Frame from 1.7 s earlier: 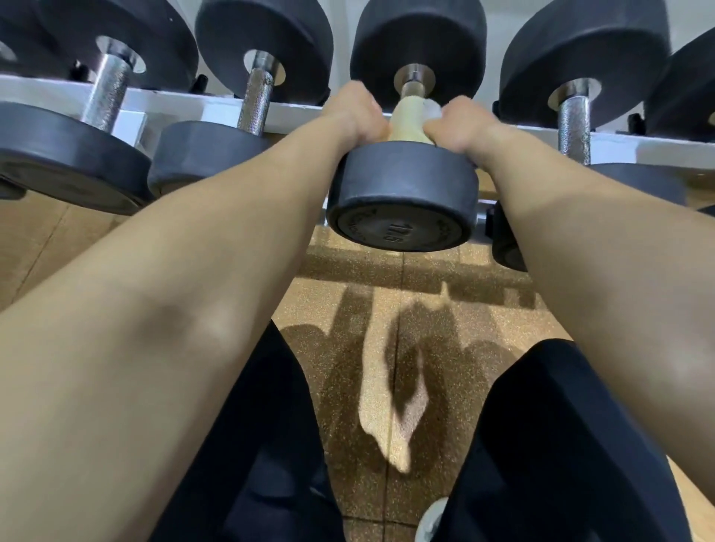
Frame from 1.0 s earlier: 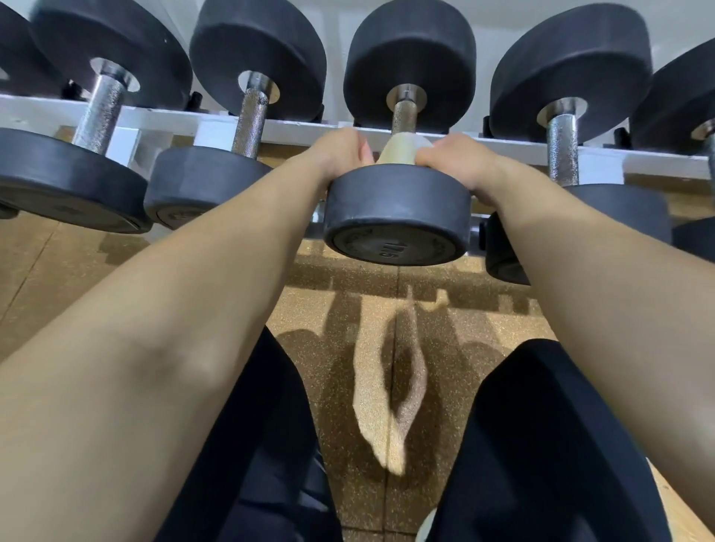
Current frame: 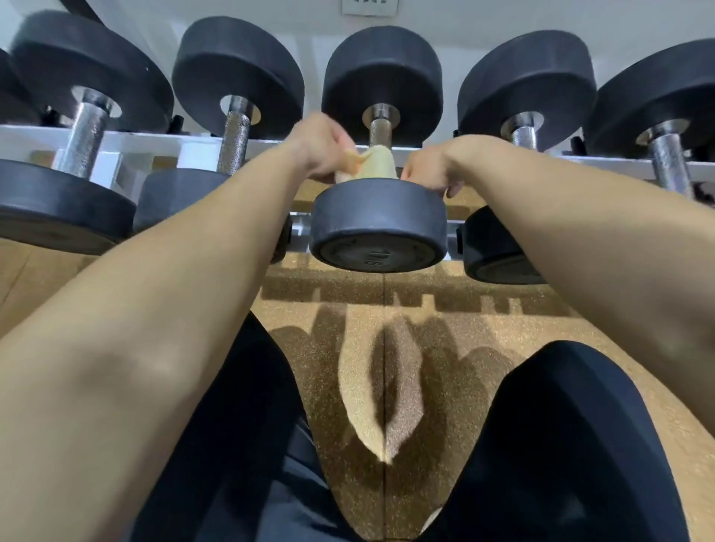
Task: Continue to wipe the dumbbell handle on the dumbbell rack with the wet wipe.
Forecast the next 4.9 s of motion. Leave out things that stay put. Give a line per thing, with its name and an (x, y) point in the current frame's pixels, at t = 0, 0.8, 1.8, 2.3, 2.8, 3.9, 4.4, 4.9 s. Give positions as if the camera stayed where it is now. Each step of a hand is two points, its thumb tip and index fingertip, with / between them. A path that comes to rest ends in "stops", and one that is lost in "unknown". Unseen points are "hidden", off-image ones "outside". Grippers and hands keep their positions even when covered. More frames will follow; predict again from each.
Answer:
yellow-stained wet wipe: (374, 164) (383, 159) (380, 155) (373, 143) (375, 149) (373, 151) (377, 178) (378, 186)
left hand: (356, 169)/(356, 163) (362, 152)/(357, 148) (353, 183)/(338, 177) (353, 106)/(374, 112) (327, 133)/(328, 107) (322, 122)/(335, 123) (323, 121)/(339, 122) (317, 120)/(331, 125)
right hand: (411, 201)/(415, 205) (398, 127)/(408, 152) (412, 146)/(409, 156) (386, 124)/(379, 121) (388, 128)/(384, 119) (346, 131)/(345, 140) (345, 165)/(353, 164) (345, 183)/(343, 191)

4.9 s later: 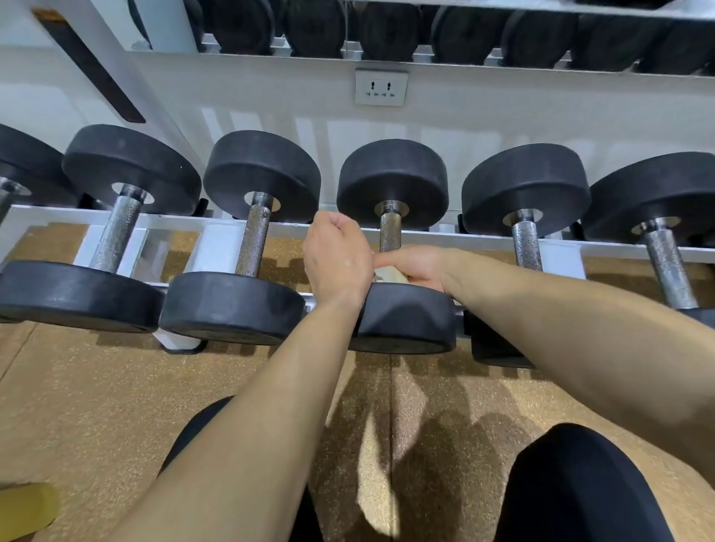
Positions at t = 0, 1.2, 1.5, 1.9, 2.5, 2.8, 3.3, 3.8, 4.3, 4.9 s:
yellow-stained wet wipe: (389, 275) (396, 257) (394, 237) (397, 248) (394, 252) (394, 259) (395, 254) (389, 262) (391, 258) hidden
left hand: (334, 223)/(347, 226) (376, 224)/(383, 226) (373, 209)/(357, 217) (387, 237)/(389, 245) (424, 256)/(421, 258) (425, 260)/(417, 263) (427, 293)/(414, 286) (384, 262)/(373, 273) (380, 258)/(383, 259) unknown
right hand: (357, 272)/(355, 278) (423, 261)/(423, 262) (425, 239)/(425, 236) (399, 266)/(395, 272) (421, 252)/(414, 258) (427, 255)/(419, 257) (427, 256)/(417, 258) (428, 253)/(412, 255) (427, 279)/(407, 275) unknown

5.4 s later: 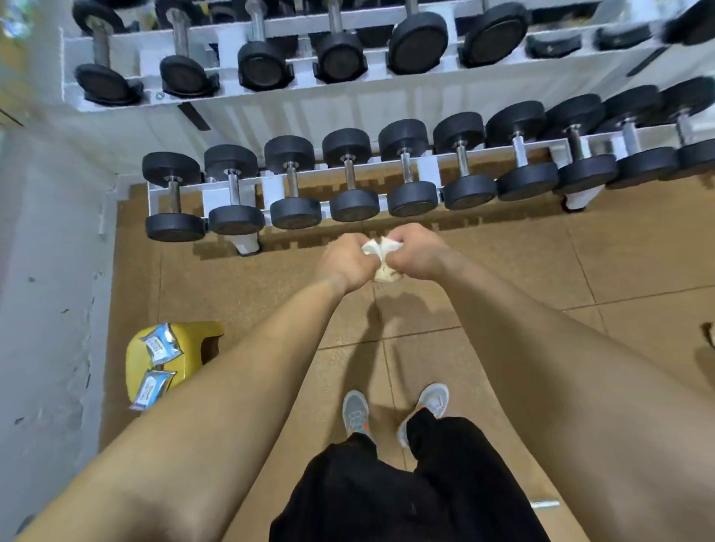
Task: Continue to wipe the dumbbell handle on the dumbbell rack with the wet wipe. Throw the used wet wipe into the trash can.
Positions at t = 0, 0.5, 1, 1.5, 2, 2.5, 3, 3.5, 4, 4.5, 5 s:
yellow-stained wet wipe: (383, 257) (605, 239) outside outside outside outside outside outside hidden hidden hidden
left hand: (374, 260)/(378, 261) (594, 240)/(595, 243) outside outside outside outside outside outside outside outside outside
right hand: (388, 262)/(386, 262) (609, 242)/(608, 243) outside outside outside outside outside outside outside outside outside

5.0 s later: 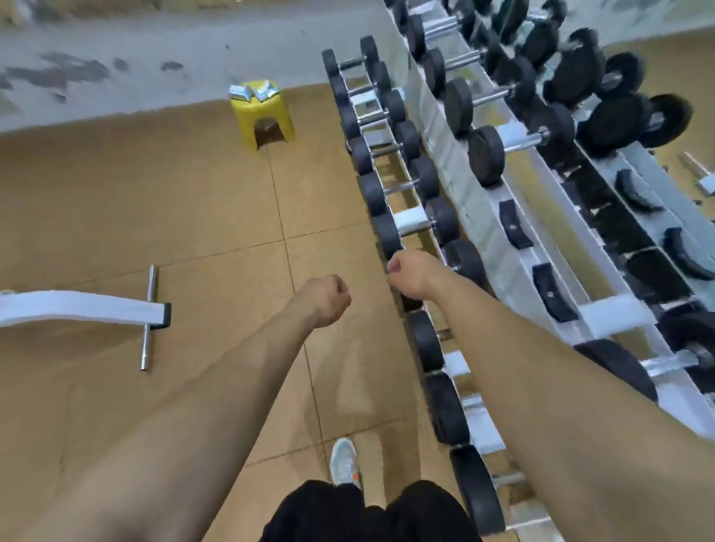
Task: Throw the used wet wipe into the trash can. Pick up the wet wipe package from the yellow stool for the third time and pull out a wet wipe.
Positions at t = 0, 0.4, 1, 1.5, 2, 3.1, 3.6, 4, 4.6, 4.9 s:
left hand: (346, 294)/(344, 295) (265, 174)/(265, 177) (216, 53)/(214, 55) (206, 11)/(206, 15) (256, 61)/(251, 64) (261, 94)/(259, 90) stops
right hand: (393, 277)/(393, 283) (303, 156)/(307, 160) (238, 35)/(245, 42) (229, 0)/(233, 7) (267, 61)/(270, 65) (265, 90)/(268, 92) (269, 98)/(269, 95) stops

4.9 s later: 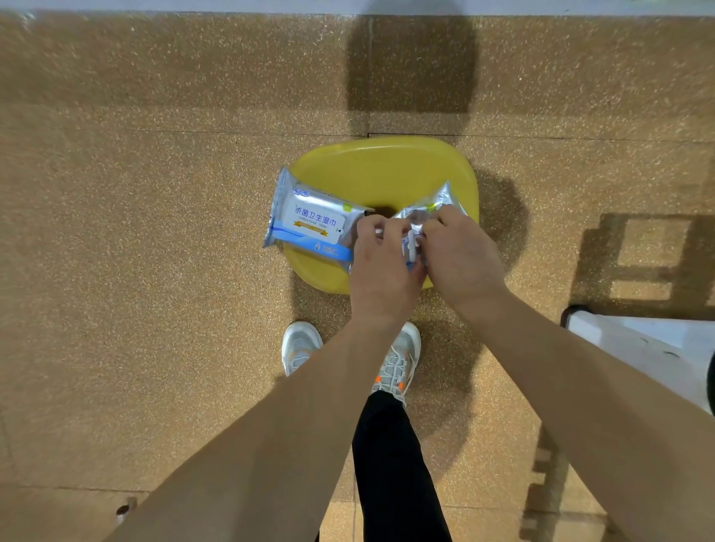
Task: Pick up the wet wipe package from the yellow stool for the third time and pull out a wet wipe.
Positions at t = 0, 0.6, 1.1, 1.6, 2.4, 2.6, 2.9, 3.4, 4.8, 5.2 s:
silver and blue wet wipe package: (418, 225) (420, 231) (431, 227) (438, 234) (434, 230) (436, 228) (435, 227) (435, 226) (430, 241) (430, 241)
clean white wet wipe: hidden hidden (471, 233) (503, 324) (527, 308) (532, 304) (541, 298) (557, 256) hidden hidden
left hand: (421, 252)/(406, 228) (424, 266)/(416, 233) (425, 255)/(413, 226) (429, 285)/(418, 244) (434, 281)/(434, 240) (432, 285)/(426, 235) (430, 289)/(430, 233) (422, 288)/(432, 234) unknown
right hand: (438, 252)/(433, 240) (428, 236)/(432, 235) (508, 211)/(498, 219) (476, 273)/(473, 282) (442, 279)/(440, 221) (441, 280)/(442, 217) (467, 286)/(441, 230) (478, 263)/(437, 224) unknown

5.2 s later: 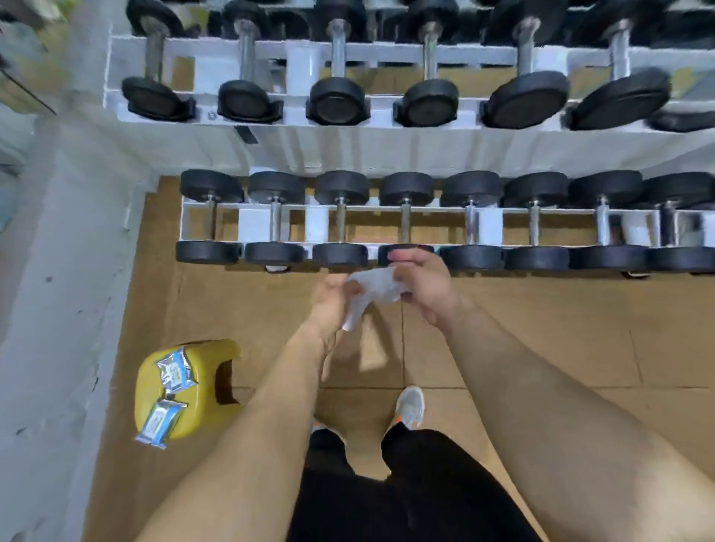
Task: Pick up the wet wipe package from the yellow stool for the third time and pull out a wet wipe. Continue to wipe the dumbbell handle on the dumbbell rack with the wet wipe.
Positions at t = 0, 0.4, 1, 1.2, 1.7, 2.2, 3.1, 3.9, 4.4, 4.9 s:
clean white wet wipe: (373, 291) (520, 279) (541, 217) (534, 207) (521, 224) (485, 221) (469, 225) (468, 222) (468, 222) (472, 226)
left hand: (355, 288)/(362, 287) (530, 277)/(522, 274) (527, 206)/(534, 201) (506, 201)/(507, 194) (499, 210)/(505, 205) (460, 210)/(467, 206) (458, 224)/(460, 220) stops
right hand: (395, 277)/(387, 261) (527, 269)/(513, 278) (552, 216)/(548, 215) (556, 203)/(542, 212) (530, 224)/(529, 215) (512, 217)/(516, 208) (480, 223)/(467, 219) (473, 240)/(465, 238) (476, 234)/(465, 229) (478, 246)/(465, 244)

